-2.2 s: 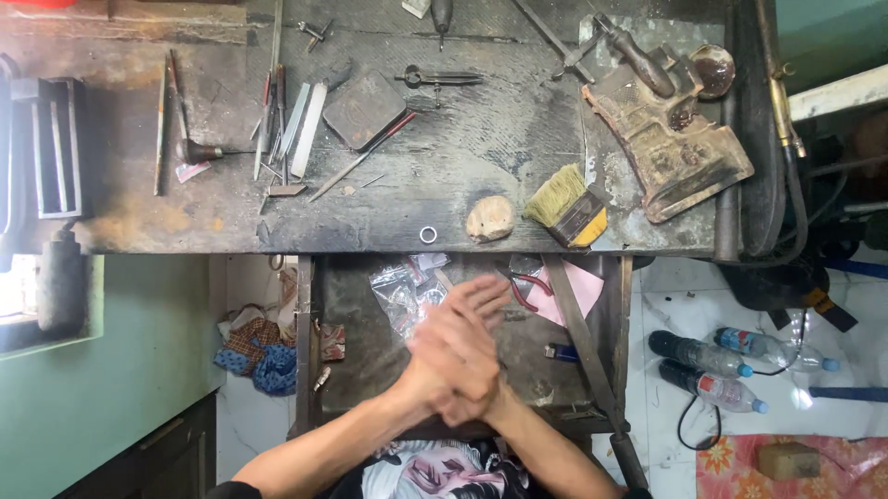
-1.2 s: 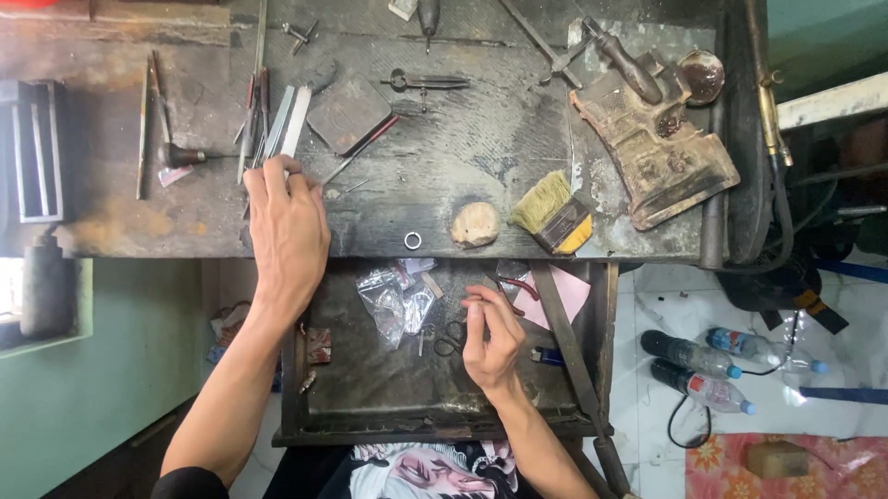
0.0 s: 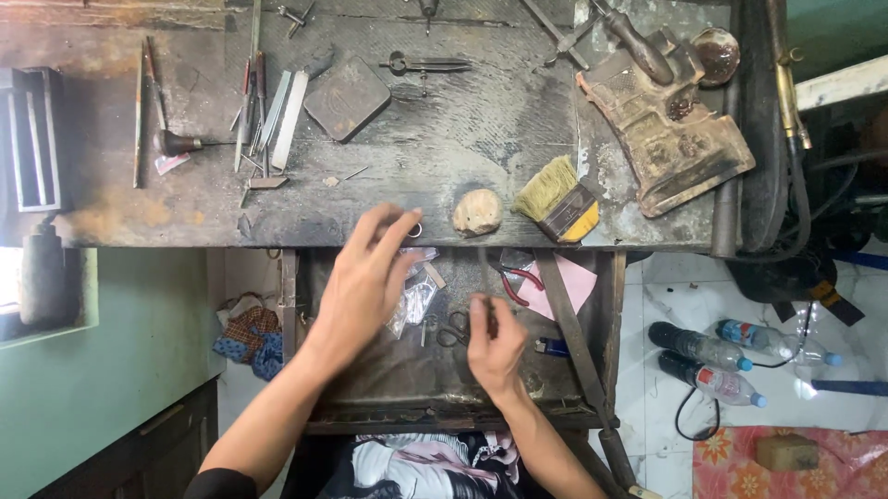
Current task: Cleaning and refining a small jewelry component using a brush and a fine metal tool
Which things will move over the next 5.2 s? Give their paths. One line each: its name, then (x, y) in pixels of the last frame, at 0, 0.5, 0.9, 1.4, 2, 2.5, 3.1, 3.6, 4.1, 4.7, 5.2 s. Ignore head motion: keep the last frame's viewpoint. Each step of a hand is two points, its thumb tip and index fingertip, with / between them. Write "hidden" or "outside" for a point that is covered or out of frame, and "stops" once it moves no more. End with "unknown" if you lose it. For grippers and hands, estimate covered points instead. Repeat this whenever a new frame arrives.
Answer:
needle file with red handle: (487, 288) (503, 258) (516, 250) (489, 238) (488, 219) (481, 254) (485, 225) (486, 199) (484, 190) (487, 247) (488, 253)
small silver ring: (415, 229) (461, 217) (473, 211) (482, 205) stops
left hand: (421, 255)/(424, 220) (460, 228)/(460, 204) (472, 219)/(473, 197) (478, 214)/(481, 214) (471, 210)/(480, 218) stops
right hand: (475, 308)/(468, 304) (503, 280)/(504, 251) (515, 285)/(522, 256) (496, 278)/(495, 248) (489, 264)/(479, 242) (479, 280)/(468, 262) (478, 261)/(468, 243) (479, 246)/(471, 227) (484, 242)/(473, 223) (486, 277)/(474, 257) (490, 284)/(474, 268)

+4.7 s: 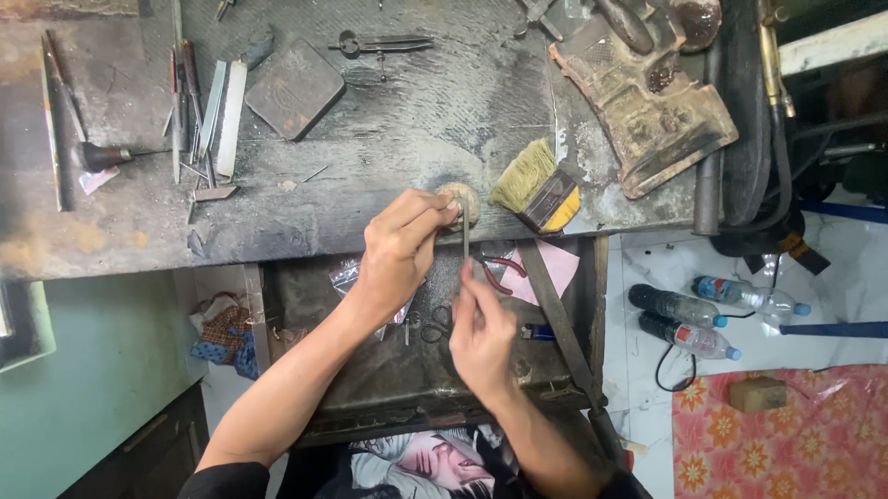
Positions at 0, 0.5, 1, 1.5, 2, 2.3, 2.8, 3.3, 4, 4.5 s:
needle file with red handle: (466, 249) (468, 256) (467, 245) (467, 225) (462, 200) (472, 253) (468, 224) (464, 205) (463, 252) (462, 251)
right hand: (468, 282)/(454, 263) (472, 291)/(454, 275) (470, 284)/(454, 269) (473, 269)/(459, 251) (472, 253)/(456, 236) (477, 289)/(463, 269) (473, 269)/(458, 250) (467, 249)/(452, 233) (458, 279)/(446, 264) (458, 279)/(445, 266)

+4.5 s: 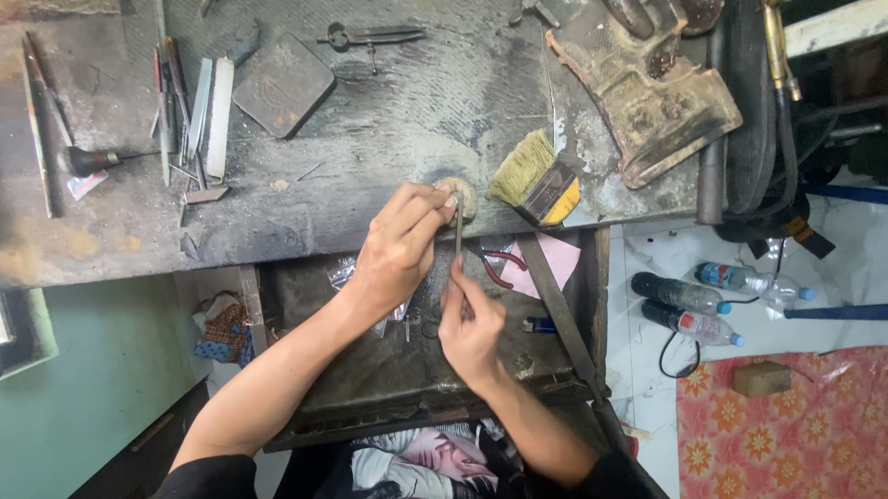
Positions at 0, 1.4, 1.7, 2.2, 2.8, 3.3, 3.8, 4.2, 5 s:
needle file with red handle: (458, 248) (462, 238) (463, 235) (468, 252) (467, 231) (464, 211) (459, 187) (462, 208) (464, 222)
right hand: (454, 276)/(441, 264) (460, 276)/(445, 265) (466, 276)/(451, 262) (472, 286)/(456, 277) (472, 272)/(456, 258) (470, 257)/(455, 240) (467, 242)/(451, 226) (472, 257)/(454, 240) (464, 267)/(454, 248)

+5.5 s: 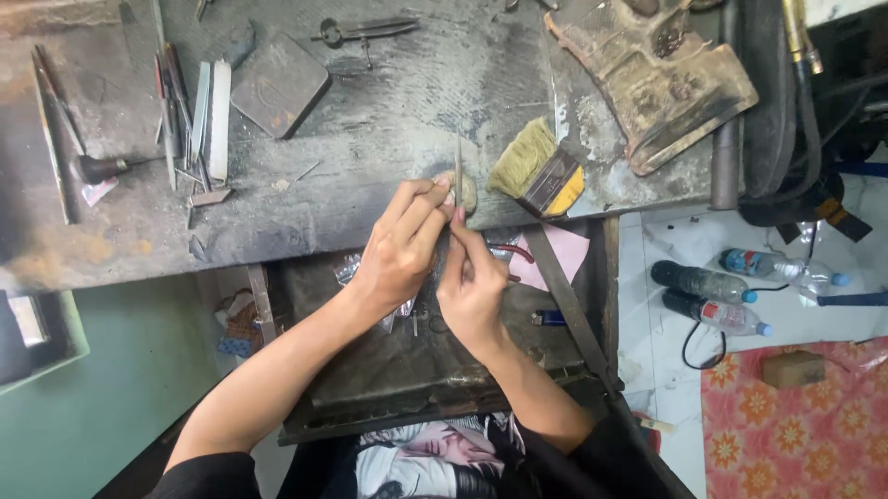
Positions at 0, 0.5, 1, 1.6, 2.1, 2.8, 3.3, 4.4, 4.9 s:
needle file with red handle: (459, 194) (459, 182) (461, 213) (460, 244) (496, 193) (464, 234) (457, 190) (462, 253) (455, 237)
left hand: (450, 206)/(451, 206) (448, 204)/(447, 203) (449, 202)/(451, 202) (445, 206)/(451, 204) (454, 205)/(447, 198) (457, 213)/(450, 198) (453, 210)/(438, 190) (457, 210)/(436, 190) (452, 203)/(432, 184)
right hand: (460, 241)/(448, 227) (459, 239)/(447, 226) (460, 252)/(446, 243) (462, 278)/(447, 273) (503, 244)/(506, 201) (474, 277)/(464, 251) (466, 244)/(455, 218) (461, 288)/(454, 265) (453, 278)/(446, 255)

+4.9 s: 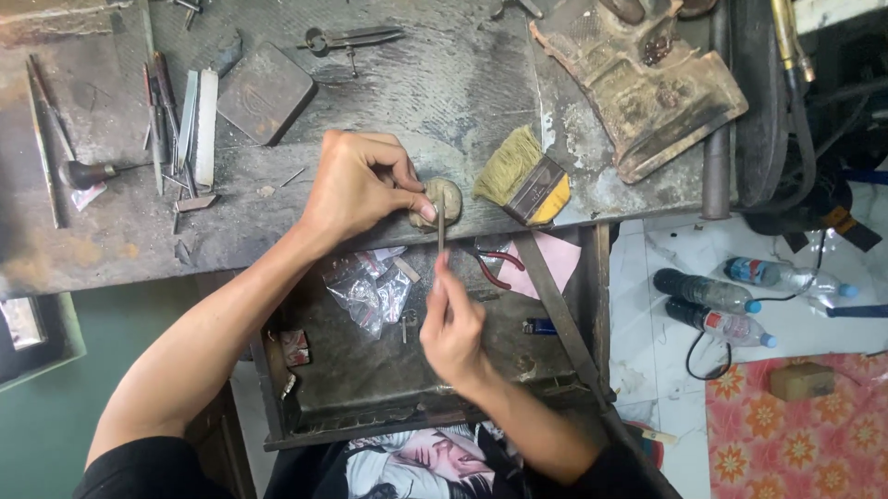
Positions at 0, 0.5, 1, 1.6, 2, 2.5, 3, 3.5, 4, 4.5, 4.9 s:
needle file with red handle: (441, 244) (442, 232) (439, 209) (445, 222) (438, 202) (442, 215) (444, 230) (445, 236) (445, 244) (445, 252) (445, 225)
right hand: (439, 285)/(432, 261) (439, 275)/(434, 247) (442, 265)/(433, 235) (444, 268)/(435, 241) (442, 255)/(430, 227) (443, 266)/(434, 238) (448, 276)/(437, 249) (451, 279)/(436, 251) (447, 287)/(437, 259) (450, 300)/(436, 272) (453, 286)/(440, 259)

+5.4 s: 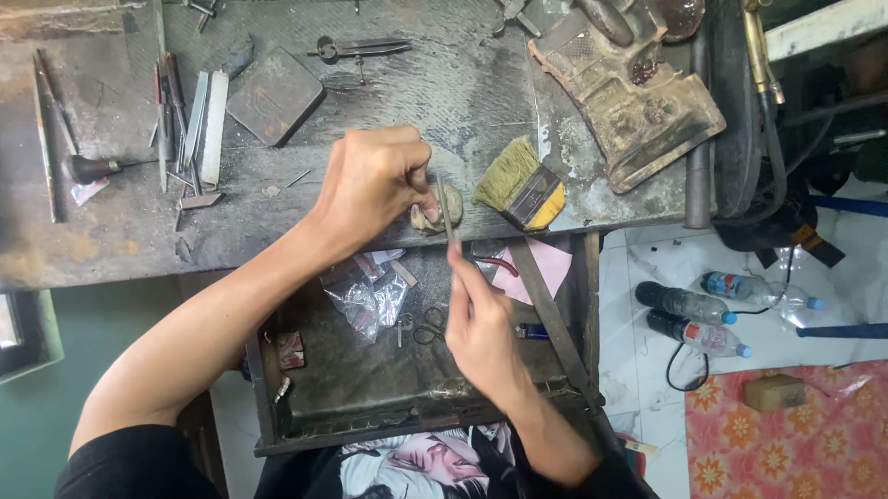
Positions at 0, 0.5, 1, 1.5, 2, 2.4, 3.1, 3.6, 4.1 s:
needle file with red handle: (450, 233) (456, 249) (458, 254) (457, 257) (456, 262) (448, 232) (448, 244) (444, 224) (445, 212)
left hand: (427, 199)/(407, 192) (429, 200)/(413, 195) (428, 201)/(412, 194) (435, 203)/(412, 195) (438, 208)/(412, 190) stops
right hand: (456, 288)/(447, 258) (465, 291)/(449, 262) (467, 296)/(451, 271) (466, 299)/(451, 274) (463, 304)/(450, 280) (452, 280)/(440, 254) (452, 294)/(441, 273) (446, 270)/(437, 245) (445, 260)/(437, 233)

